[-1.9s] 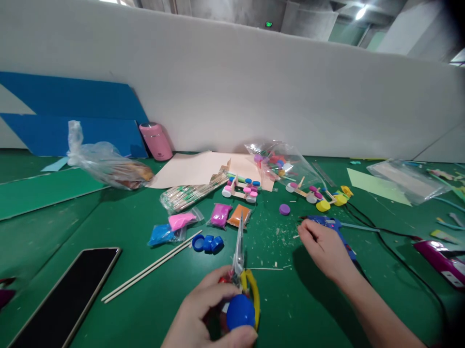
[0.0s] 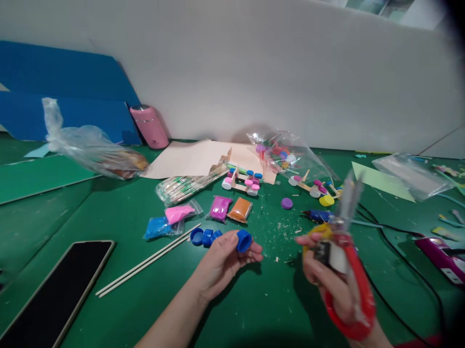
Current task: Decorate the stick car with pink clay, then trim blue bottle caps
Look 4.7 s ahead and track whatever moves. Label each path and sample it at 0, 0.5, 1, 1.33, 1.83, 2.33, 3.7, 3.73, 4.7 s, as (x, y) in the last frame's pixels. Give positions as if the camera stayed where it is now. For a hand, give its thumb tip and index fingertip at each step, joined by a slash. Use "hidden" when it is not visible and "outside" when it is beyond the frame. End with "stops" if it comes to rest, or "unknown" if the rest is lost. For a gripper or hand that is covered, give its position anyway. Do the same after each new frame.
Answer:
red and yellow scissors: (340, 247) (341, 237) (290, 249) (326, 236) (373, 237) (442, 240) (252, 236) (253, 237) (252, 241)
blue bottle cap: (243, 242) (225, 224) (237, 230) (233, 232) (274, 285) (235, 266) (238, 264) (240, 266) (252, 283)
left hand: (241, 234)/(254, 242) (219, 216)/(237, 216) (228, 222)/(247, 220) (230, 226)/(243, 227) (285, 303)/(282, 283) (242, 280)/(244, 261) (240, 269)/(237, 251) (243, 271)/(239, 252) (262, 288)/(255, 267)
right hand: (309, 255)/(312, 238) (306, 242)/(315, 234) (264, 253)/(274, 246) (308, 244)/(321, 229) (348, 248)/(341, 223) (391, 235)/(387, 219) (305, 244)/(302, 220) (294, 249)/(290, 224) (262, 250)/(258, 240)

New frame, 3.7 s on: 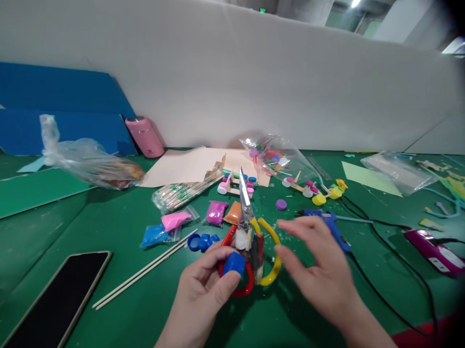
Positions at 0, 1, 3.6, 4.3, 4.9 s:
red and yellow scissors: (248, 239) (247, 243) hidden (244, 275) (242, 277)
blue bottle cap: (234, 265) (246, 281) hidden (239, 291) (285, 234)
stick car with pink clay and white wheels: (235, 189) (235, 189) (235, 189) (235, 189) (297, 221)
left hand: (236, 269)/(233, 252) (255, 284)/(249, 266) unknown
right hand: (284, 246)/(279, 222) (255, 249)/(251, 240) (315, 206)/(319, 217) (337, 208)/(332, 214) (344, 209)/(338, 217)

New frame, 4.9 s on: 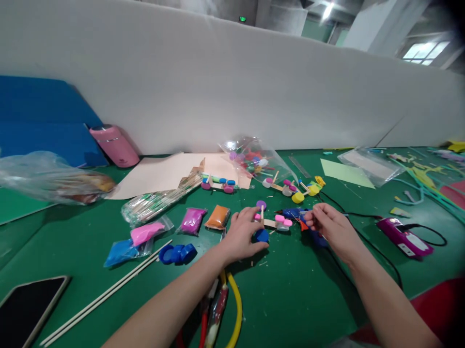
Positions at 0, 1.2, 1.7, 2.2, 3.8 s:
red and yellow scissors: (220, 295) (220, 295) (220, 295) (220, 295) (251, 307)
blue bottle cap: (262, 237) (242, 218) (204, 201) (182, 213) (182, 347)
stick car with pink clay and white wheels: (272, 222) (254, 203) (215, 193) (211, 196) (211, 196)
left hand: (268, 248)/(266, 233) (248, 227)/(249, 213) (210, 207)/(211, 199) (191, 222)/(191, 210) outside/(195, 329)

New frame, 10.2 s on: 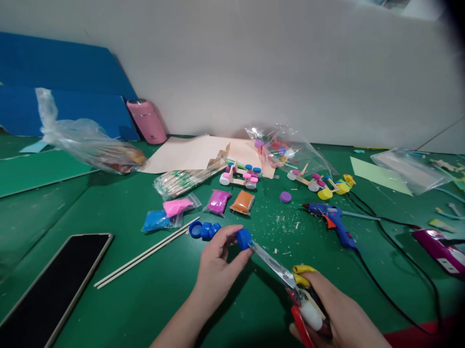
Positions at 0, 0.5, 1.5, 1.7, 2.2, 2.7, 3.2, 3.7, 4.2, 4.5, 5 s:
right hand: (299, 319)/(293, 277) (303, 314)/(300, 281) (300, 305)/(295, 278) (299, 307)/(295, 276) (304, 308)/(300, 283) (304, 316)/(300, 282) (307, 313)/(306, 294) (311, 309)/(305, 288) (310, 308)/(304, 289) (304, 309)/(299, 289) (302, 311)/(299, 283)

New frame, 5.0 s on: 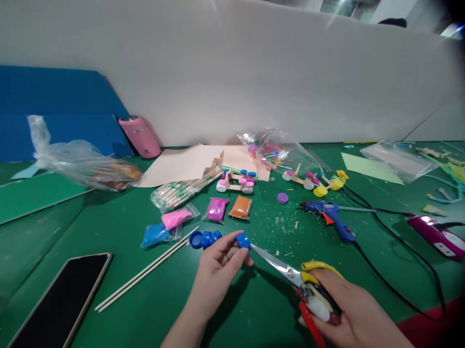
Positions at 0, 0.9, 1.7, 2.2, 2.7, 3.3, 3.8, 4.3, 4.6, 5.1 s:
red and yellow scissors: (306, 289) (311, 293) (312, 293) (312, 292) (312, 291) (311, 295) (306, 299) (302, 296) (302, 298) (286, 275)
blue bottle cap: (243, 242) (244, 243) (245, 245) (244, 245) (245, 246) (249, 249) (250, 249) (250, 249) (251, 249) (236, 236)
left hand: (245, 248)/(246, 234) (251, 253)/(244, 235) (249, 257)/(245, 236) (249, 256)/(244, 237) (250, 256)/(248, 240) (254, 257)/(252, 240) (255, 259)/(254, 242) (253, 260)/(252, 238) (254, 260)/(252, 238) (238, 244)/(238, 228)
right hand: (308, 311)/(302, 283) (313, 315)/(307, 283) (316, 322)/(310, 288) (315, 314)/(312, 294) (312, 312)/(316, 299) (310, 315)/(311, 303) (302, 322)/(307, 309) (298, 317)/(298, 297) (296, 311)/(298, 301) (284, 294)/(284, 279)

